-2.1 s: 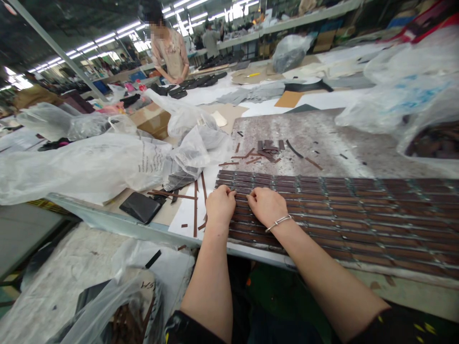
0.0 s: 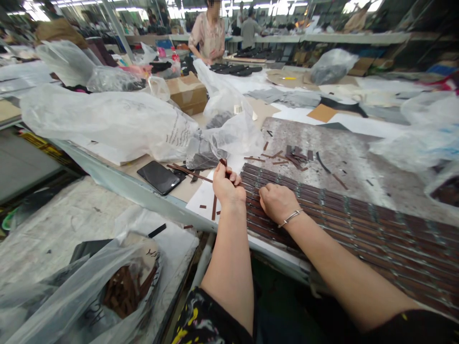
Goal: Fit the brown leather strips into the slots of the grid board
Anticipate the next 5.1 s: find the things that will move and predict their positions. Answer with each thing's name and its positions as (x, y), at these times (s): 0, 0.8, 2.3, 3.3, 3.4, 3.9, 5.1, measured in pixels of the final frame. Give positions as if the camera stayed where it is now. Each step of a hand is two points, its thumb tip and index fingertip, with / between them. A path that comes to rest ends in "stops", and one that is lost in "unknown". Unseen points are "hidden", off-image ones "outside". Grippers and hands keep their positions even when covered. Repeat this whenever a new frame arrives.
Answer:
brown leather strip: hidden hidden hidden (286, 178) (287, 183) (258, 185) (246, 186)
left hand: (224, 163)/(224, 164) (225, 162)/(224, 164) (228, 162)/(228, 161) (279, 183)/(275, 170) (287, 195)/(284, 180) (255, 183)/(252, 189) (239, 181)/(238, 183)
right hand: (262, 194)/(264, 196) (283, 250)/(271, 240) (275, 204)/(259, 184) (298, 196)/(298, 190) (295, 193)/(291, 188) (265, 186)/(266, 192) (251, 185)/(254, 191)

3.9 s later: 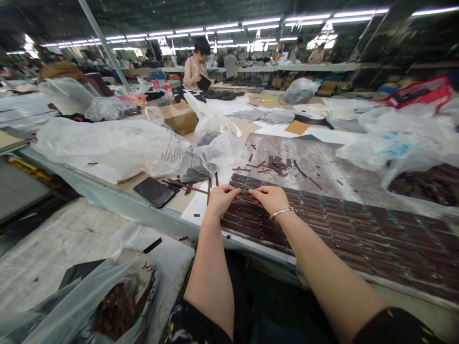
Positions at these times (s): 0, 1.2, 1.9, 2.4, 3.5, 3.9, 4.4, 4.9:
brown leather strip: (244, 191) (235, 193) (233, 194) (229, 195) hidden hidden hidden hidden
brown leather strip: hidden hidden hidden hidden (239, 177) (237, 184) stops
left hand: (240, 190)/(239, 195) (229, 190)/(228, 192) (222, 186)/(221, 187) unknown
right hand: (250, 191)/(252, 197) (239, 193)/(243, 198) (239, 194)/(244, 197) (237, 195)/(229, 193) (243, 178)/(246, 181) (242, 185)/(243, 189) stops

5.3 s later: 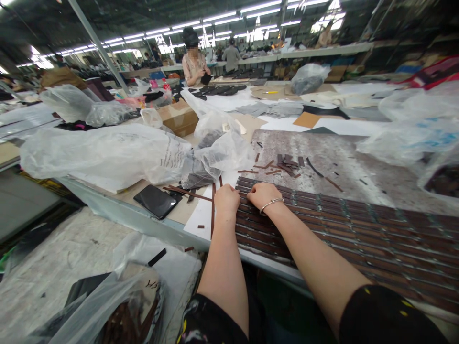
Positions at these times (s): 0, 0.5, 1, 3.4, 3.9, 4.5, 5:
brown leather strip: hidden hidden hidden hidden hidden (292, 205) (298, 198)
right hand: (250, 193)/(252, 196) (256, 196)/(257, 191) (253, 196)/(249, 176) unknown

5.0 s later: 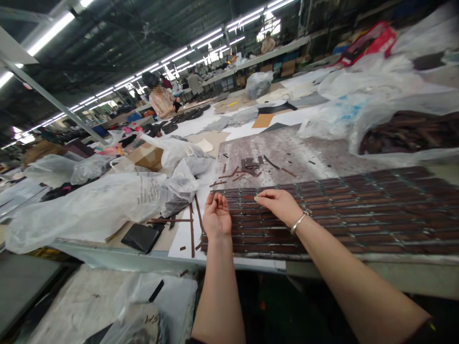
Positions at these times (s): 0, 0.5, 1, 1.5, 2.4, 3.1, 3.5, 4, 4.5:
brown leather strip: (249, 198) (251, 198) (239, 203) (237, 201) (233, 204) stops
left hand: (217, 201)/(213, 195) (249, 220)/(252, 216) (235, 202)/(236, 204) (226, 202)/(226, 207) (226, 203)/(227, 208) (225, 202)/(226, 206) (225, 202)/(224, 208) (226, 203)/(224, 208) (216, 203)/(218, 197)
right hand: (256, 199)/(256, 202) (258, 199)/(259, 202) (243, 203)/(243, 206) (249, 197)/(248, 200) (247, 207)/(238, 204) (245, 209)/(237, 206) (244, 209)/(238, 208) stops

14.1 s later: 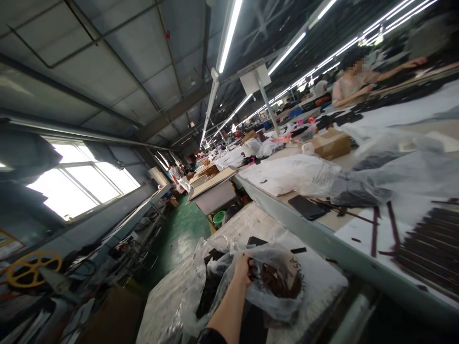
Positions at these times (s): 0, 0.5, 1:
handful of brown leather strips: (252, 270) (247, 254) (281, 267)
left hand: (255, 252)/(258, 255) (251, 243)/(251, 249) (278, 248)/(278, 255)

